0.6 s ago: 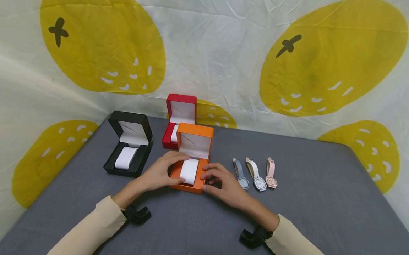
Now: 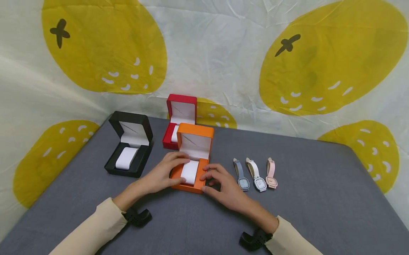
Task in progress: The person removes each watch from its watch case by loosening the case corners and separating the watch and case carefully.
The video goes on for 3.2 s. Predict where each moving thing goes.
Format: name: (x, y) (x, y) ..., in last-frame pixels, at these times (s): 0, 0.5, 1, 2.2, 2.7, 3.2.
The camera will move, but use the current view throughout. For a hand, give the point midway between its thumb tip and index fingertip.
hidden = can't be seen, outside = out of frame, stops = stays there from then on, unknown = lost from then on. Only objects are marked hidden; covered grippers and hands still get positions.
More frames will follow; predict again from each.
white watch cushion: (190, 171) (189, 172) (191, 172) (207, 160) (206, 156) (209, 153)
orange watch box: (193, 159) (193, 159) (194, 159) (210, 148) (209, 143) (211, 141)
left hand: (191, 171) (177, 168) (183, 173) (198, 161) (198, 157) (200, 156)
right hand: (205, 186) (205, 187) (205, 186) (220, 172) (219, 164) (219, 162)

